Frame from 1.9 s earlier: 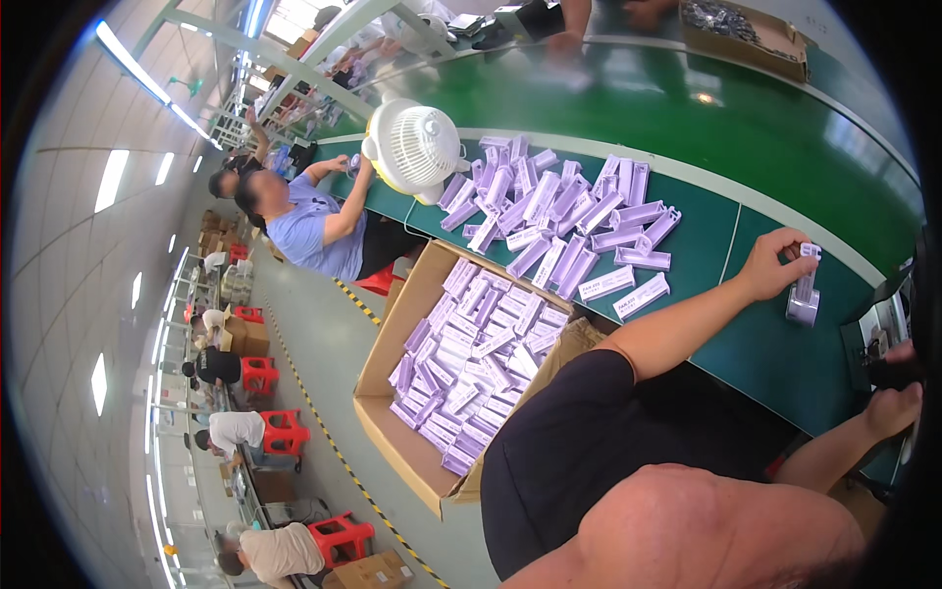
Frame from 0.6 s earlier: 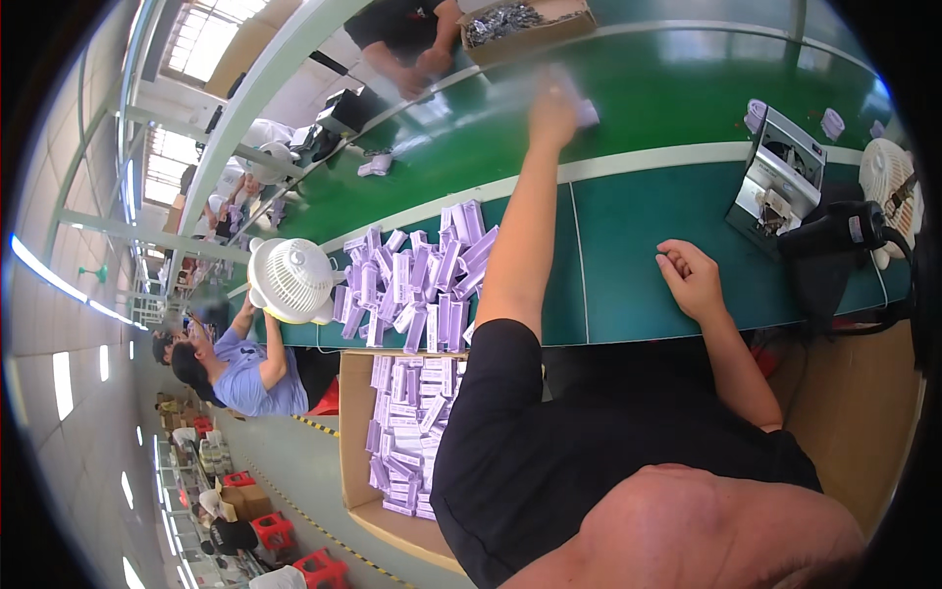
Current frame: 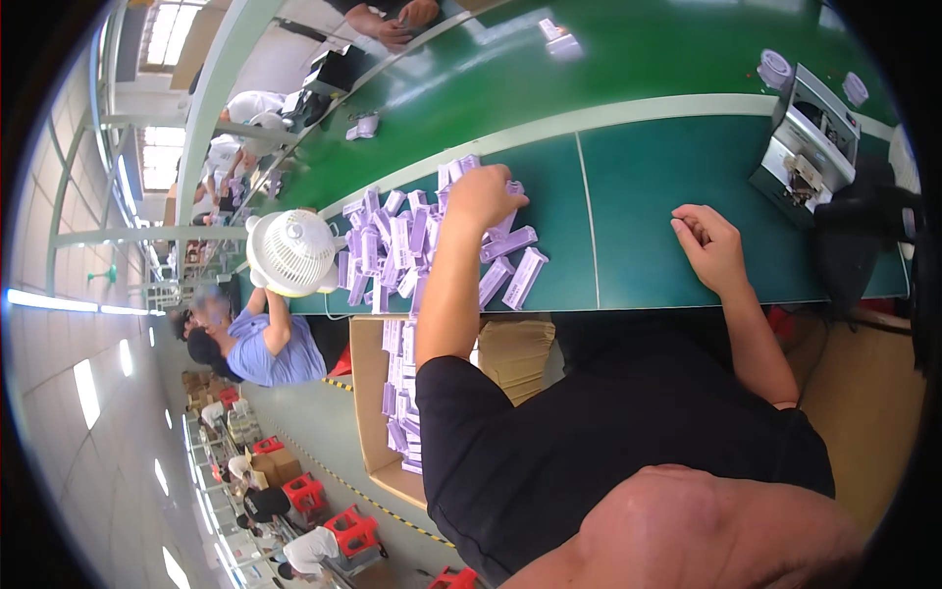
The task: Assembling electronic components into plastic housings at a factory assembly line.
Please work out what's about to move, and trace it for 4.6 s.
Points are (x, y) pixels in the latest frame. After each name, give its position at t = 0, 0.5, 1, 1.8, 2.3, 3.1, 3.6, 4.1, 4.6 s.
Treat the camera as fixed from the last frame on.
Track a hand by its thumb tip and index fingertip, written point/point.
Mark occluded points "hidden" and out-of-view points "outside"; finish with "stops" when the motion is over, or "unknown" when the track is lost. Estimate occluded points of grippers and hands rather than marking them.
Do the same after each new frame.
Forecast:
purple plastic handle housing: (514, 190) (527, 190) (651, 169) (678, 174) (684, 173) (604, 129) (584, 127) (569, 127) (604, 137)
round purple fan head with wires: (774, 68) (774, 68) (774, 68) (774, 68) (774, 68) (774, 68) (714, 87) (666, 106) (697, 187)
left hand: (521, 199)/(504, 176) (517, 198)/(512, 185) (658, 170)/(641, 122) (657, 162)/(659, 139) (668, 179)/(661, 135) (589, 127)/(570, 113) (569, 127)/(553, 117) (553, 127)/(543, 121) (589, 132)/(578, 116)
right hand: (679, 223)/(681, 214) (681, 219)/(682, 213) (678, 221)/(680, 201) (706, 206)/(697, 193) (709, 205)/(698, 194) (666, 155)/(668, 127) (687, 59)/(693, 27) (666, 112)/(683, 90) (685, 212)/(693, 177)

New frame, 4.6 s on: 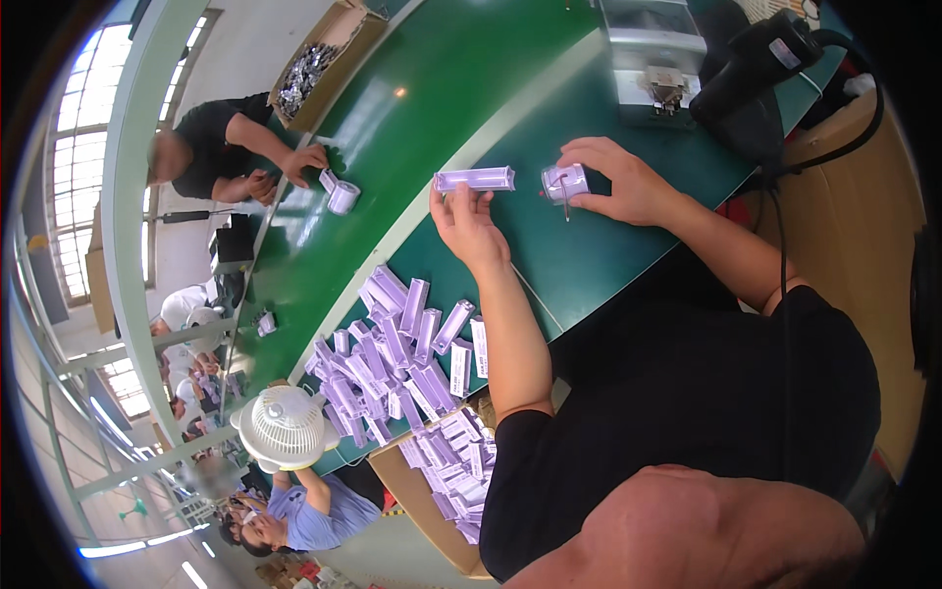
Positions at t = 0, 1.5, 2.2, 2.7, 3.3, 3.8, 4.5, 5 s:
purple plastic handle housing: (474, 180) (495, 177) (532, 180) (549, 183) (542, 177) (554, 169) (555, 165) (557, 162)
round purple fan head with wires: (564, 183) (562, 186) (577, 184) (581, 187) (583, 186) (588, 191) (578, 192) (579, 192)
black electric screwdriver: (754, 66) (754, 66) (754, 66) (754, 66) (754, 66) (754, 67) (694, 40) (570, 22)
left hand: (457, 185)/(441, 176) (487, 184)/(452, 167) (546, 188)/(497, 162) (565, 190)/(529, 162) (558, 186)/(521, 155) (561, 185)/(533, 145) (540, 167)/(540, 139) (542, 162)/(542, 133)
right hand: (581, 197)/(568, 161) (557, 175)/(553, 169) (584, 206)/(566, 155) (586, 210)/(567, 161) (673, 170)/(701, 148) (835, 81)/(779, 38) unknown

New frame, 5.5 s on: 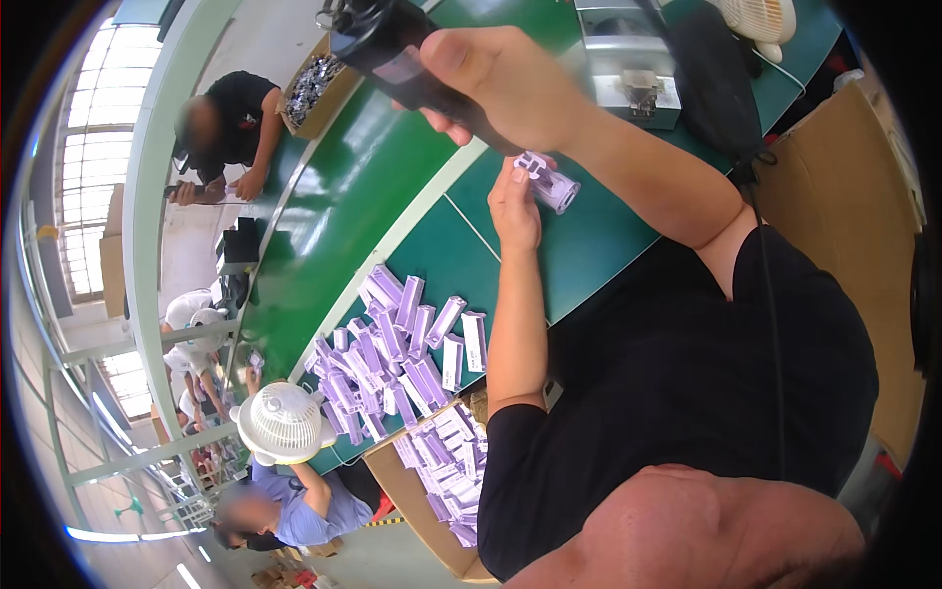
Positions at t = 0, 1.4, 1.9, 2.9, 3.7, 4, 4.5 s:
purple plastic handle housing: (536, 171) (533, 156) (386, 129) (356, 162) stops
round purple fan head with wires: (559, 193) (556, 180) (416, 141) (368, 175) stops
black electric screwdriver: (412, 66) (620, 25) (687, 68) (709, 75) stops
purple plastic handle housing: (474, 342) (474, 342) (474, 335) (474, 325) (493, 301) (507, 288) (520, 268)
round purple fan head with wires: (561, 18) (561, 18) (561, 18) (444, 117) (543, 225) (551, 220) (553, 219)
left hand: (520, 168)/(529, 142) (516, 154)/(515, 132) (364, 117)/(354, 117) (485, 338)/(464, 332) (500, 314)/(483, 296) (514, 302)/(497, 280) (522, 284)/(508, 258)

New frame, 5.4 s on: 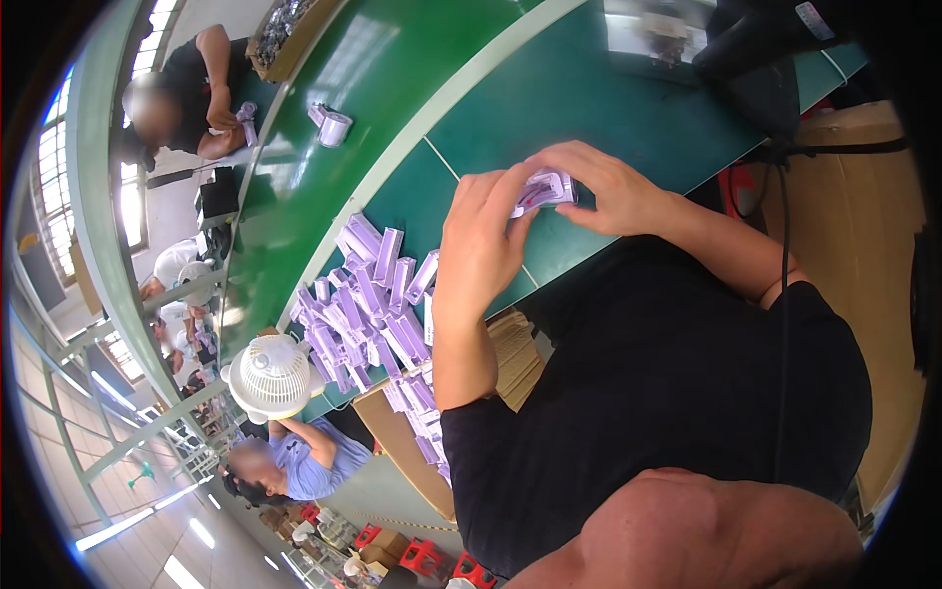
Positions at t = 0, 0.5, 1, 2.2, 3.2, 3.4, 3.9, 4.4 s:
black electric screwdriver: (765, 40) (765, 40) (747, 20) (571, 23) (420, 70) (419, 78) (436, 70) hidden
purple plastic handle housing: (533, 193) (531, 185) (518, 192) (529, 179) (538, 178) (536, 178) (538, 177) (518, 110)
round purple fan head with wires: (559, 187) (560, 180) (557, 185) (557, 189) (561, 189) (560, 189) (559, 191) (543, 151)
left hand: (531, 208)/(533, 166) (545, 186)/(556, 130) (535, 158)/(544, 134) (516, 116)/(561, 131) (520, 128)/(558, 143) (524, 129)/(559, 139) (523, 128)/(563, 138) (487, 59)/(534, 75)
right hand: (566, 207)/(538, 162) (640, 173)/(653, 139) (823, 28)/outside unknown

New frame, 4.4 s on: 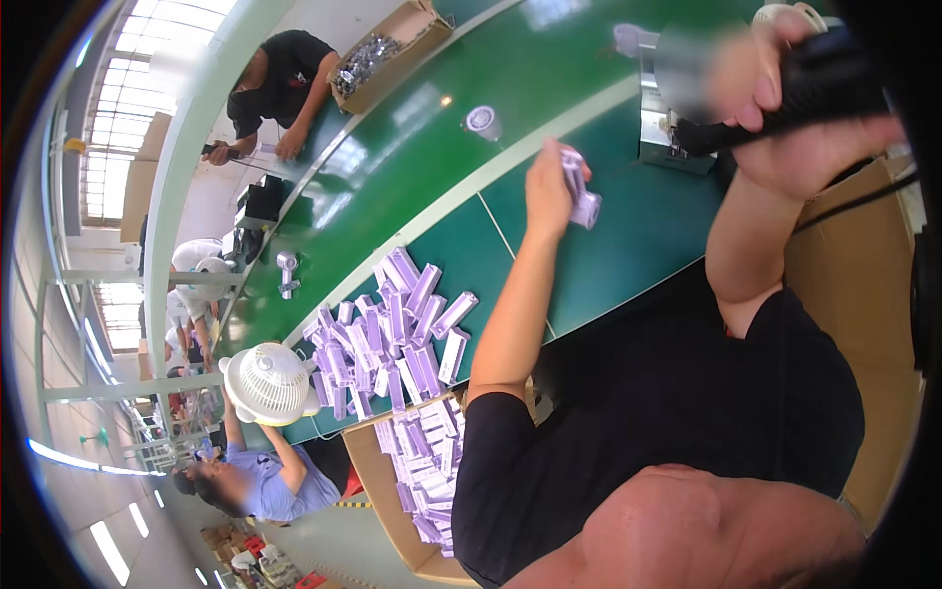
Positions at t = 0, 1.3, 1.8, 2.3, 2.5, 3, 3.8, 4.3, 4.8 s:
black electric screwdriver: (795, 91) (762, 136) stops
purple plastic handle housing: (573, 172) (437, 107) stops
round purple fan head with wires: (584, 209) (446, 124) stops
purple plastic handle housing: (453, 355) (453, 355) (453, 355) (455, 349) (457, 355) (521, 298) (543, 283) (546, 266) (538, 270)
round purple fan head with wires: (483, 122) (527, 178) (551, 251) (553, 238) (558, 234) (567, 228) (575, 228) (580, 228) (583, 230)
left hand: (549, 134)/(581, 155) (553, 183)/(516, 147) (588, 275)/(553, 232) (460, 358)/(442, 346) (459, 369)/(446, 356) (520, 316)/(508, 298) (538, 301)/(530, 278) (534, 269)/(533, 259) (514, 257)/(531, 262)

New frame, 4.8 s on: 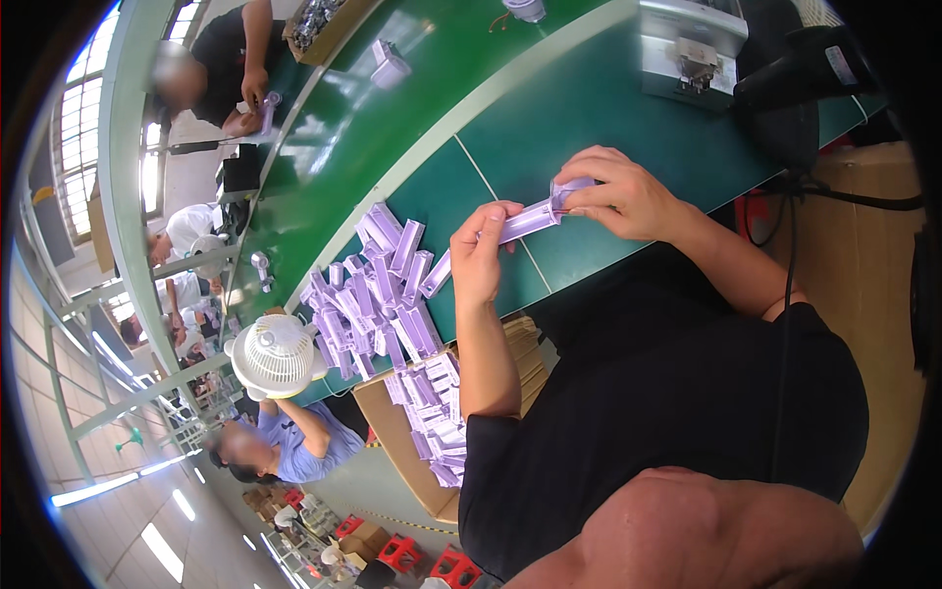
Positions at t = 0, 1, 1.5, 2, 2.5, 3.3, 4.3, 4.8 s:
black electric screwdriver: (802, 74) (802, 74) (802, 74) (789, 47) (751, 17) outside (599, 18) (572, 8)
purple plastic handle housing: (525, 222) (560, 185) (565, 177) (568, 147) (583, 142) (587, 142) (590, 147) (580, 142)
round purple fan head with wires: (571, 191) (582, 185) (581, 182) (583, 173) stops
left hand: (498, 209)/(518, 212) (557, 203)/(565, 156) (566, 169)/(569, 130) (553, 132)/(588, 130) (562, 123)/(599, 129) (569, 121)/(602, 129) (577, 121)/(602, 136) (573, 116)/(601, 128)
right hand: (580, 211)/(574, 204) (588, 207)/(566, 156) (763, 181)/(817, 155) (857, 103)/(803, 47) unknown

